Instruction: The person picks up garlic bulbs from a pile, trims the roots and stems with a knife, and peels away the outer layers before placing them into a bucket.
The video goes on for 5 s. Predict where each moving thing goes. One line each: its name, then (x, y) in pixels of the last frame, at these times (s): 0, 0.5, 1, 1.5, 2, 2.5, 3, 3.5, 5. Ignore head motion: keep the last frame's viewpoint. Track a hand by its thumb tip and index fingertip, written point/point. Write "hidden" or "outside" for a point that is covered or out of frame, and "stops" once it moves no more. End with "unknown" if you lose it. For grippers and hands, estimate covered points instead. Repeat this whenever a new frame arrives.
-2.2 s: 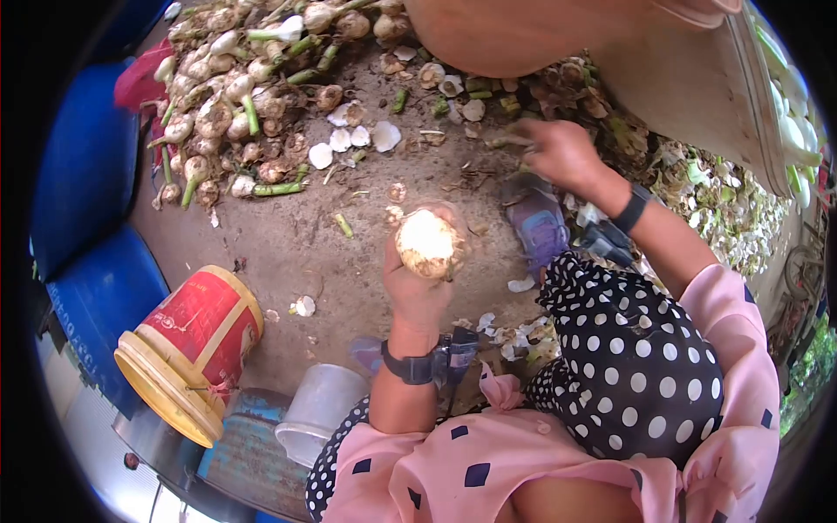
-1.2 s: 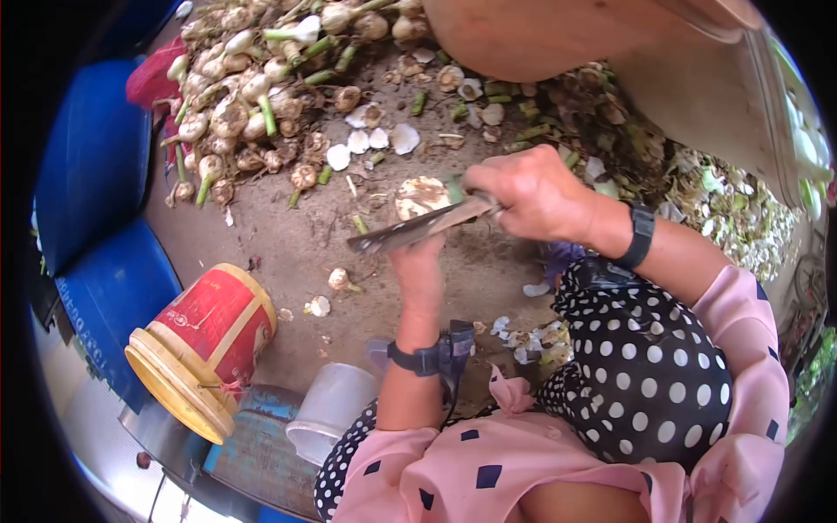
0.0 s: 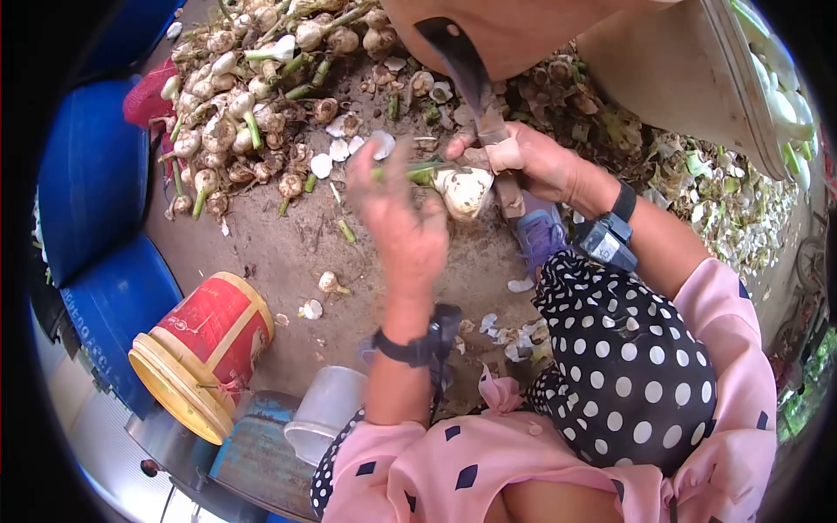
curved knife: (476, 94) (472, 153) (449, 152) (410, 231) (525, 109) (473, 168) (470, 150) (404, 216) (456, 155)
garlic bulb: (463, 191) (379, 249) (305, 248) stops
garlic bulb: (290, 184) (290, 184) (326, 181) (427, 203) (428, 238) (356, 246) (411, 270) stops
garlic bulb: (326, 110) (326, 110) (326, 110) (326, 110) (326, 110) (326, 110) (365, 144) (421, 194) (346, 277)
left hand: (421, 184)/(411, 140) (390, 241)/(385, 218) (338, 183)/(324, 172) (438, 229)/(412, 193) (428, 257)/(423, 209) (351, 244)/(355, 226) (347, 134)/(351, 109) (443, 220)/(419, 195) (274, 177)/(256, 163)
right hand: (473, 161)/(454, 155) (505, 172)/(494, 160) (472, 168)/(463, 154) (482, 198)/(467, 186) (533, 136)/(523, 116) (516, 187)/(510, 177) (509, 172)/(505, 159) (476, 189)/(461, 177) (493, 177)/(492, 164)

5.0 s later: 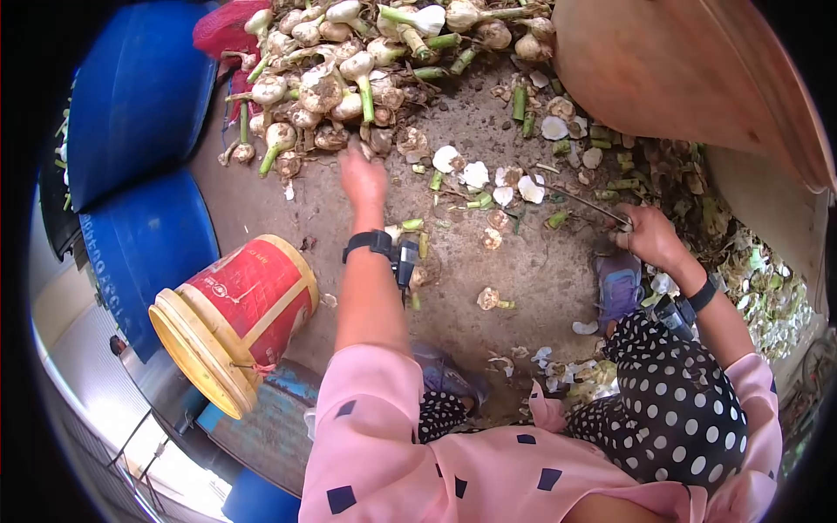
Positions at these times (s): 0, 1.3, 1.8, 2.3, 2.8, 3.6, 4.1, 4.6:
curved knife: (586, 203) (593, 227) (540, 218) (637, 190) (558, 276) (667, 237) hidden hidden
garlic bulb: hidden hidden (528, 249) (548, 219) (537, 225) (473, 254) stops
left hand: (370, 156)/(352, 134) (362, 194)/(352, 160) (546, 245)/(548, 233) (603, 274)/(570, 220) (559, 273)/(565, 252) (297, 421)/(286, 385) (282, 482)/(278, 472) (363, 449)/(358, 436)
right hand: (616, 238)/(616, 223) (611, 252)/(613, 233) (594, 240)/(585, 207) (612, 270)/(607, 248) (628, 261)/(629, 249) (681, 275)/(682, 256) (745, 343)/(749, 314) (693, 429)/(708, 409)

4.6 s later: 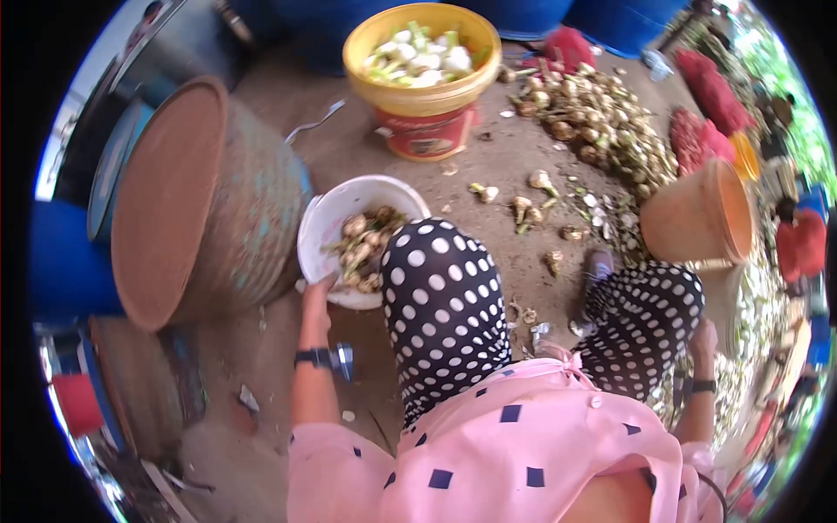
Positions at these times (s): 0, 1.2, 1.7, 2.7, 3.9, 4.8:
curved knife: hidden (630, 299) (636, 299) (626, 212) (655, 205) (631, 229)
white plastic bucket: (360, 238) (557, 49) (487, 40) (517, 69) stops
garlic bulb: hidden hidden hidden (549, 121) (637, 214) (580, 204)
left hand: (335, 276)/(326, 267) (546, 14)/(539, 16) (480, 39)/(477, 43) (553, 128)/(550, 116) (640, 204)/(638, 204) (554, 134)/(549, 133)
right hand: (690, 318)/(693, 314) (642, 323)/(644, 322) (649, 314)/(650, 310) (639, 228)/(637, 220) (645, 216)/(639, 211) (636, 241)/(633, 236)

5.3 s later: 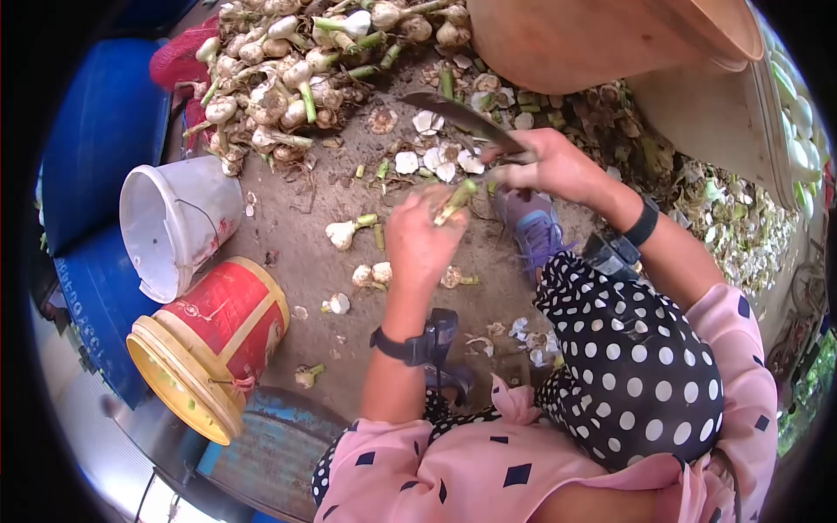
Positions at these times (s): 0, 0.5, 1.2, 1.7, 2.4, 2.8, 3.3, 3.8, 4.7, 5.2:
curved knife: (471, 122) (442, 193) (532, 146) (526, 160) (459, 179) (477, 116) (440, 203) (427, 221) (525, 157) (429, 217)
garlic bulb: (341, 234) (341, 234) (341, 234) (360, 333) hidden hidden hidden hidden (439, 338) (439, 338)
garlic bulb: (438, 213) (441, 178) (382, 237) hidden hidden hidden hidden hidden hidden hidden
garlic bulb: hidden hidden hidden hidden (440, 227) (467, 209) (439, 189) (436, 193) (339, 291) (339, 291)
garlic bulb: hidden hidden hidden hidden hidden hidden hidden hidden (276, 152) (433, 195)
left hand: (460, 213)/(447, 194) (448, 205)/(460, 187) (376, 249)/(371, 220) (323, 232)/(307, 203) (441, 242)/(428, 196) (496, 222)/(462, 164) (474, 215)/(436, 167) (460, 227)/(460, 195) (276, 132)/(261, 134) (444, 230)/(442, 205)
right hand: (500, 187)/(489, 168) (510, 173)/(502, 160) (558, 169)/(550, 144) (551, 181)/(546, 158) (512, 187)/(493, 165) (503, 176)/(493, 162) (510, 178)/(503, 163) (504, 185)/(489, 168) (551, 177)/(546, 154) (506, 197)/(489, 178)

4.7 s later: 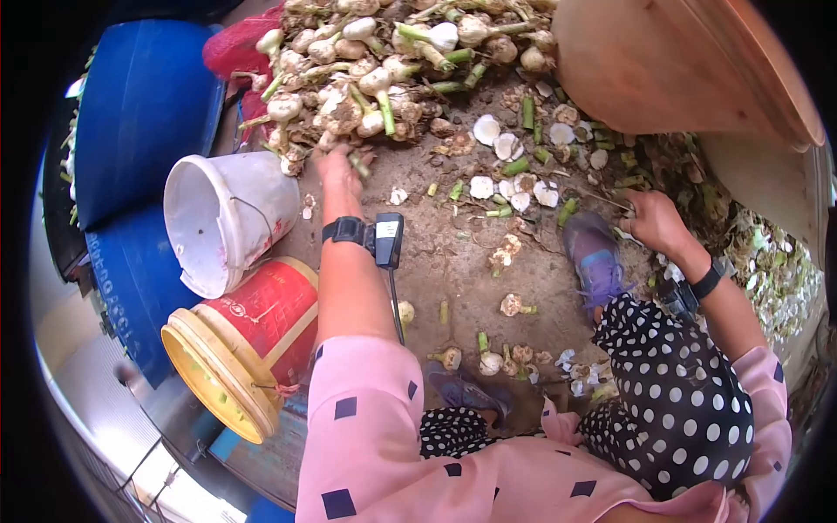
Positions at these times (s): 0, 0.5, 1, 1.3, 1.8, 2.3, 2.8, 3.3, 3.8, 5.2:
curved knife: (602, 199) (521, 259) (609, 124) (536, 200) (577, 188) (512, 213) (527, 268) (634, 119) (586, 188) (537, 265)
garlic bulb: (340, 157) (505, 224) (558, 220) (533, 245) (428, 303) (428, 303) (428, 303) (428, 303) hidden hidden
garlic bulb: hidden hidden hidden hidden (279, 108) (469, 193) (524, 229) (607, 231) (457, 299) (413, 308)
left hand: (346, 139)/(328, 138) (524, 267)/(525, 243) (542, 207)/(498, 164) (543, 227)/(545, 212) (286, 127)/(252, 119) (471, 219)/(452, 183) (534, 268)/(536, 244) (568, 215)/(554, 160) (479, 300)/(479, 276) (547, 263)/(521, 230)
right hand: (625, 222)/(621, 198) (593, 246)/(582, 227) (590, 201)/(575, 189) (585, 215)/(568, 186) (600, 215)/(597, 200) (584, 207)/(563, 184) (599, 239)/(593, 221) (611, 190)/(594, 179) (616, 224)/(606, 203) (608, 247)/(599, 230)

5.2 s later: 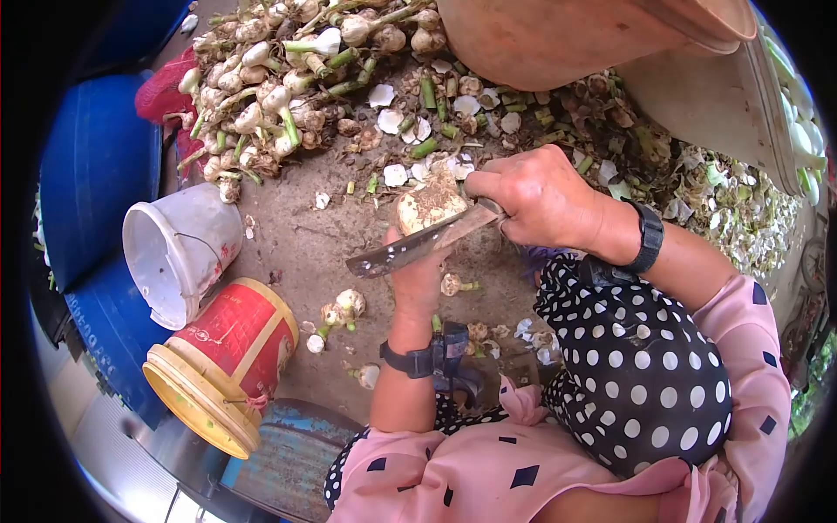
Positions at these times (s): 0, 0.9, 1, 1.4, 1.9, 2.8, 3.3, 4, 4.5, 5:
curved knife: (424, 242) (416, 253) (415, 250) (482, 71) (469, 171) (490, 175) (466, 127) (424, 226) (503, 106) (480, 170)
garlic bulb: (430, 209) (425, 213) (426, 212) (451, 222) (430, 272) hidden hidden hidden hidden hidden
garlic bulb: hidden hidden hidden hidden hidden (334, 228) (422, 231) (428, 201) (388, 257) (388, 337)
left hand: (453, 237)/(421, 210) (451, 233)/(419, 207) (448, 243)/(430, 205) (469, 231)/(446, 177) (430, 245)/(435, 229) (315, 222)/(318, 218) (453, 227)/(439, 206) (449, 231)/(453, 216) (406, 273)/(392, 237) (337, 191)/(319, 174)
right hand: (502, 209)/(484, 193) (495, 208)/(477, 194) (493, 207)/(476, 193) (487, 167)/(471, 152) (496, 191)/(474, 166) (508, 195)/(494, 170) (500, 183)/(483, 163) (499, 193)/(488, 180) (531, 146)/(521, 125) (515, 187)/(502, 166)

